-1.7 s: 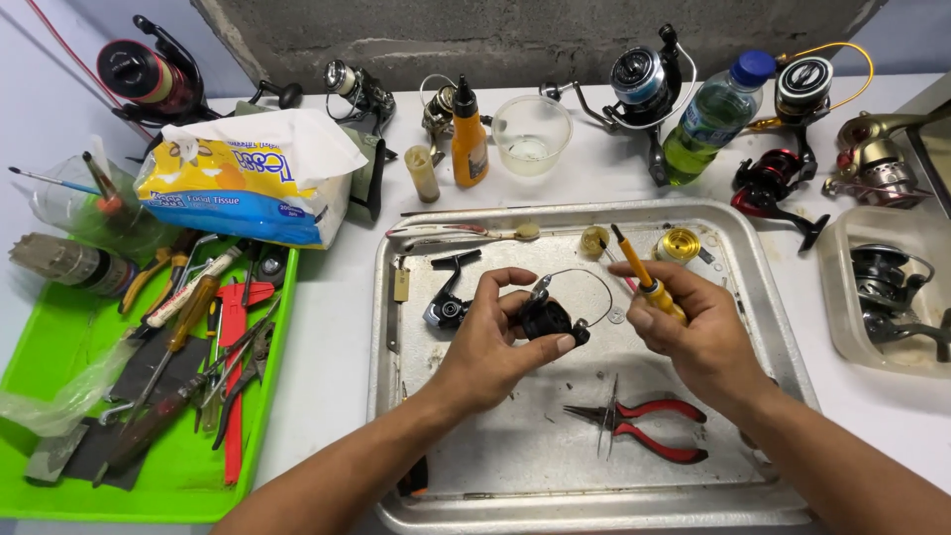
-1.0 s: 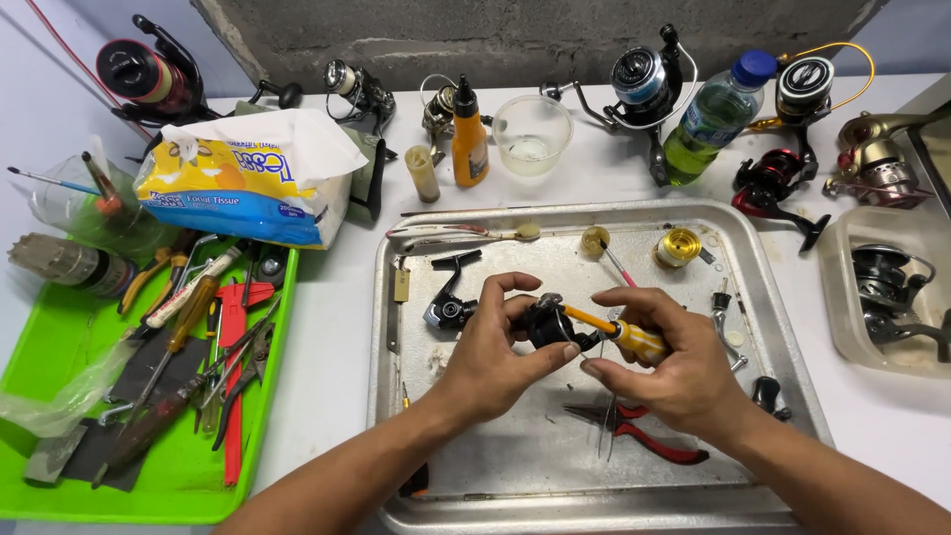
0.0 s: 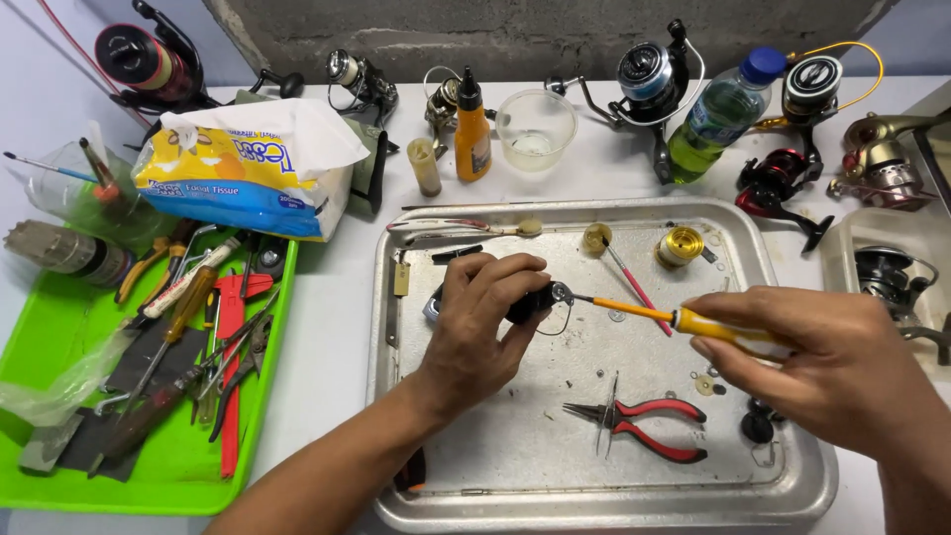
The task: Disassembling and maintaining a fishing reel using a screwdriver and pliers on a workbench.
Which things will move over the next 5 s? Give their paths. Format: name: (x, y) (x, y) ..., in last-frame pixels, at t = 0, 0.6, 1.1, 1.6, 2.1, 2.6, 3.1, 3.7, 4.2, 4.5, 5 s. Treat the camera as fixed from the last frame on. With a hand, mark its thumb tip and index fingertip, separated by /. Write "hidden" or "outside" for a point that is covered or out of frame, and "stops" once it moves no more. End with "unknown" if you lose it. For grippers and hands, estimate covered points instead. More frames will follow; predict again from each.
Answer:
black reel rotor with wire bail: (532, 303) (543, 313) (547, 330) (546, 340) (546, 343) (527, 293) (569, 330) (562, 320) (565, 326) (558, 316) (563, 323)
yellow screwdriver: (681, 320) (677, 326) (673, 338) (670, 347) (668, 350) (699, 288) (645, 314) (661, 281) (645, 279) (659, 290) (647, 296)
left hand: (549, 304)/(544, 279) (557, 312)/(557, 288) (547, 327)/(563, 308) (548, 337)/(562, 326) (549, 340)/(563, 330) (550, 301)/(519, 271) (578, 354)/(541, 283) (563, 339)/(517, 268) (573, 352)/(530, 278) (561, 335)/(514, 273) (569, 347)/(521, 279)
right hand: (705, 350)/(696, 313) (702, 354)/(685, 318) (690, 368)/(683, 332) (682, 366)/(681, 341) (685, 367)/(676, 346) (702, 312)/(695, 278) (608, 336)/(613, 333) (651, 299)/(616, 280) (620, 296)/(605, 288) (640, 314)/(621, 286) (623, 309)/(610, 291)

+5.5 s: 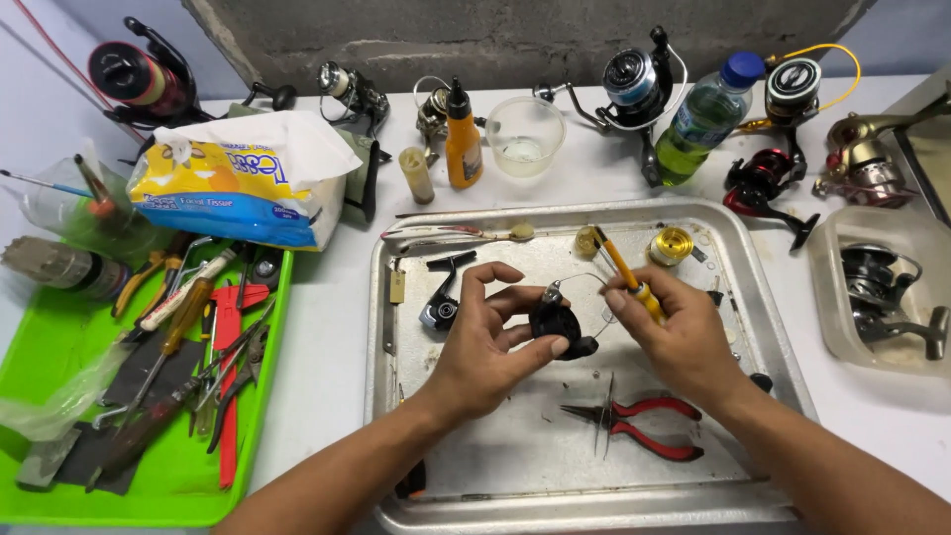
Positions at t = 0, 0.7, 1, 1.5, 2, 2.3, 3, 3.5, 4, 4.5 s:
black reel rotor with wire bail: (556, 327) (535, 303) (549, 318) (548, 318) (561, 330) (562, 326) (557, 321) (566, 340) (568, 347) (573, 352)
yellow screwdriver: (636, 288) (632, 305) (632, 297) (612, 328) (645, 299) (638, 290) (640, 307) (636, 307) (637, 300) (638, 294)
left hand: (563, 347)/(517, 278) (537, 317)/(494, 267) (553, 340)/(515, 278) (556, 341)/(514, 276) (568, 371)/(560, 317) (571, 364)/(557, 315) (560, 358)/(546, 317) (573, 381)/(563, 326) (573, 388)/(568, 331) (577, 391)/(567, 336)
right hand: (607, 292)/(603, 283) (602, 330)/(597, 298) (607, 314)/(609, 284) (583, 350)/(589, 309) (618, 314)/(613, 302) (629, 302)/(603, 285) (623, 325)/(609, 300) (617, 311)/(602, 288) (620, 315)/(606, 297) (617, 308)/(606, 289)

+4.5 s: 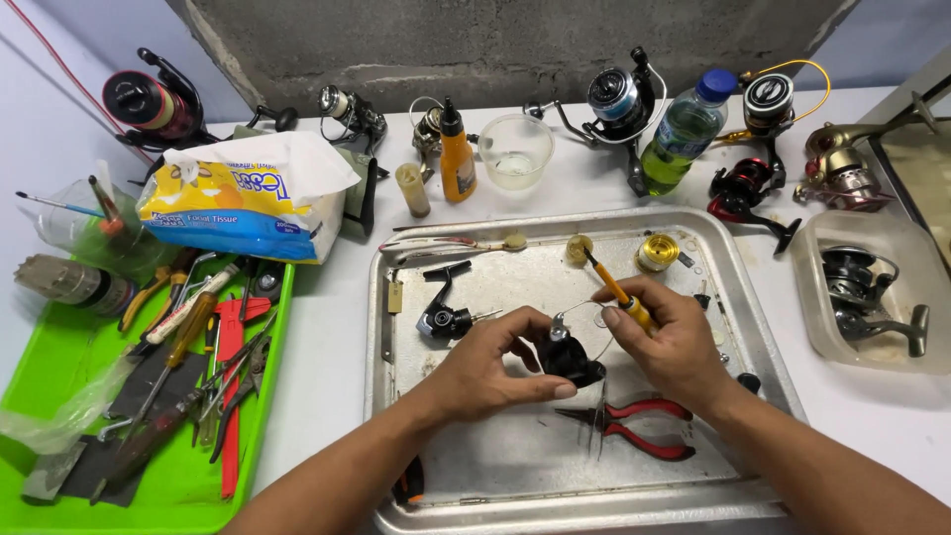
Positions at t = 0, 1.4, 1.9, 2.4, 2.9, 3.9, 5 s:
black reel rotor with wire bail: (566, 358) (556, 341) (549, 330) (555, 333) (545, 321) (556, 339) (547, 324)
yellow screwdriver: (627, 302) (624, 312) (622, 325) (623, 295) (615, 313) (624, 294) (611, 322)
left hand: (569, 394)/(560, 342) (561, 372)/(549, 335) (559, 357)/(544, 331) (562, 366)/(554, 324) (556, 349)/(543, 322) (559, 374)/(556, 326) (555, 356)/(545, 319)
right hand: (608, 315)/(597, 297) (592, 328)/(594, 301) (591, 342)/(599, 310) (594, 308)/(594, 302) (585, 331)/(591, 291) (599, 303)/(599, 287) (582, 352)/(597, 317)

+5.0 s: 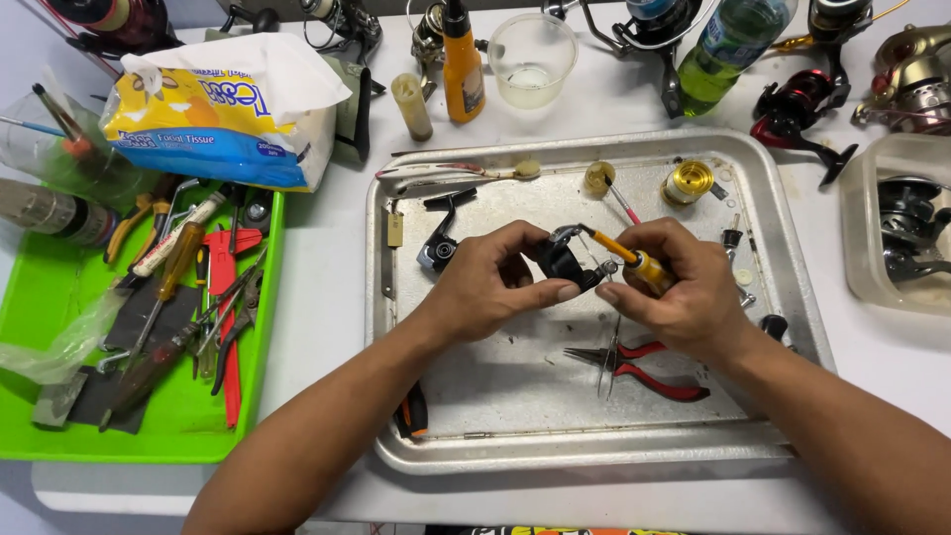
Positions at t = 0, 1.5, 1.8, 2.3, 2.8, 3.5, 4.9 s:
black reel rotor with wire bail: (563, 262) (552, 255) (573, 282) (564, 266) (545, 252) (521, 238) (506, 232)
yellow screwdriver: (635, 260) (646, 269) (660, 225) (640, 258) (656, 243) (590, 282) (590, 289)
left hand: (571, 296)/(560, 256) (559, 279)/(546, 247) (571, 315)/(578, 261) (569, 298)/(561, 255) (556, 272)/(545, 245) (539, 261)/(530, 214) (487, 204)/(508, 199)
right hand: (601, 292)/(619, 254) (610, 306)/(623, 255) (628, 232)/(634, 213) (604, 299)/(623, 234) (650, 253)/(629, 239) (589, 298)/(592, 273) (660, 234)/(655, 223)

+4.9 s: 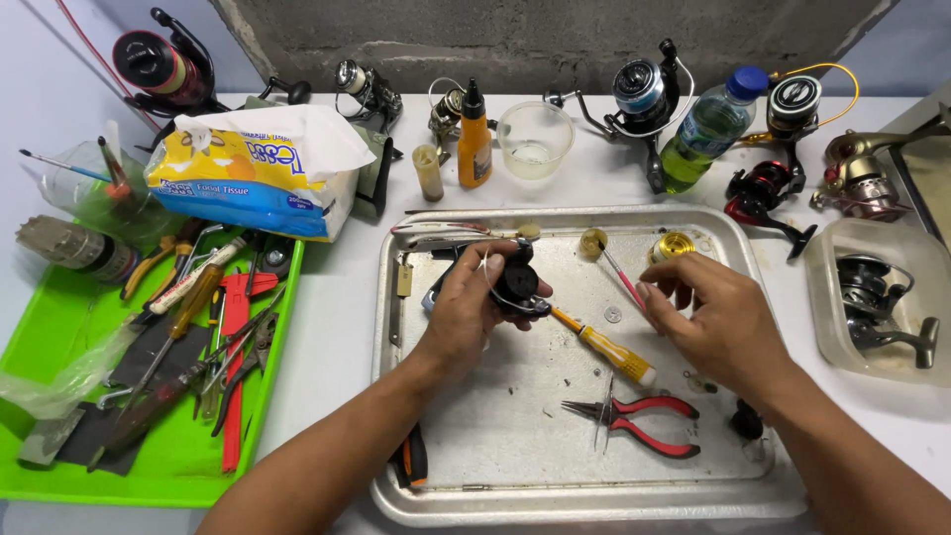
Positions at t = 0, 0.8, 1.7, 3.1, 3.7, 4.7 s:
black reel rotor with wire bail: (516, 284) (538, 288) (567, 331) (551, 260) stops
crumpled white tissue: hidden hidden hidden (479, 329) (454, 362) (541, 312)
left hand: (497, 259)/(515, 256) (525, 284)/(532, 258) (568, 350)/(577, 301) (459, 247)/(469, 241) (429, 219)/(449, 234) (546, 316)/(529, 356)
right hand: (651, 293)/(646, 283) (680, 269)/(684, 264) (609, 347)/(594, 318) (602, 354)/(602, 318) (475, 372)/(471, 359) (551, 348)/(547, 304)

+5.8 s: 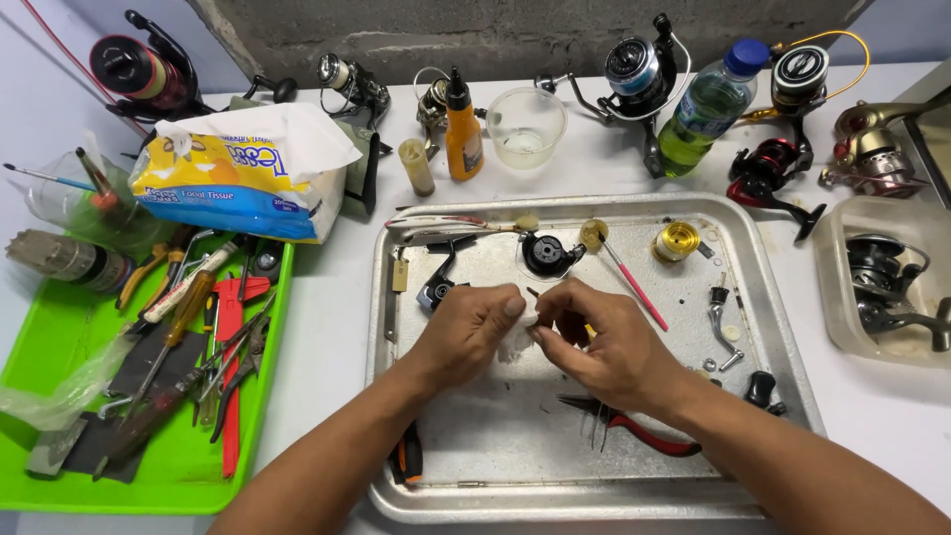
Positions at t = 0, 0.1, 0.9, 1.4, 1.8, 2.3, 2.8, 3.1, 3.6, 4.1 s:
black reel rotor with wire bail: (547, 254) (547, 254) (547, 254) (547, 254) (545, 254) (569, 228) (524, 294) stops
black reel body: (435, 291) (435, 291) (462, 297) (455, 299) (482, 273) (451, 273) (467, 283) stops
crumpled white tissue: (519, 333) (516, 342) (459, 384) stops
left hand: (523, 299)/(511, 341) (491, 272)/(501, 306) (486, 323)/(469, 268) (461, 318)/(459, 286) (519, 297)/(501, 252) (512, 289)/(485, 244) (510, 298)/(503, 257) (512, 302)/(505, 260) (516, 301)/(505, 261) (508, 299)/(502, 257)
right hand: (539, 338)/(535, 321) (540, 340)/(541, 330) (539, 333)/(548, 330) (588, 262)/(595, 231) (572, 279)/(569, 239) (602, 251)/(609, 226) (557, 308)/(558, 287) (559, 302)/(559, 281) (551, 309)/(552, 291) (553, 307)/(557, 289)

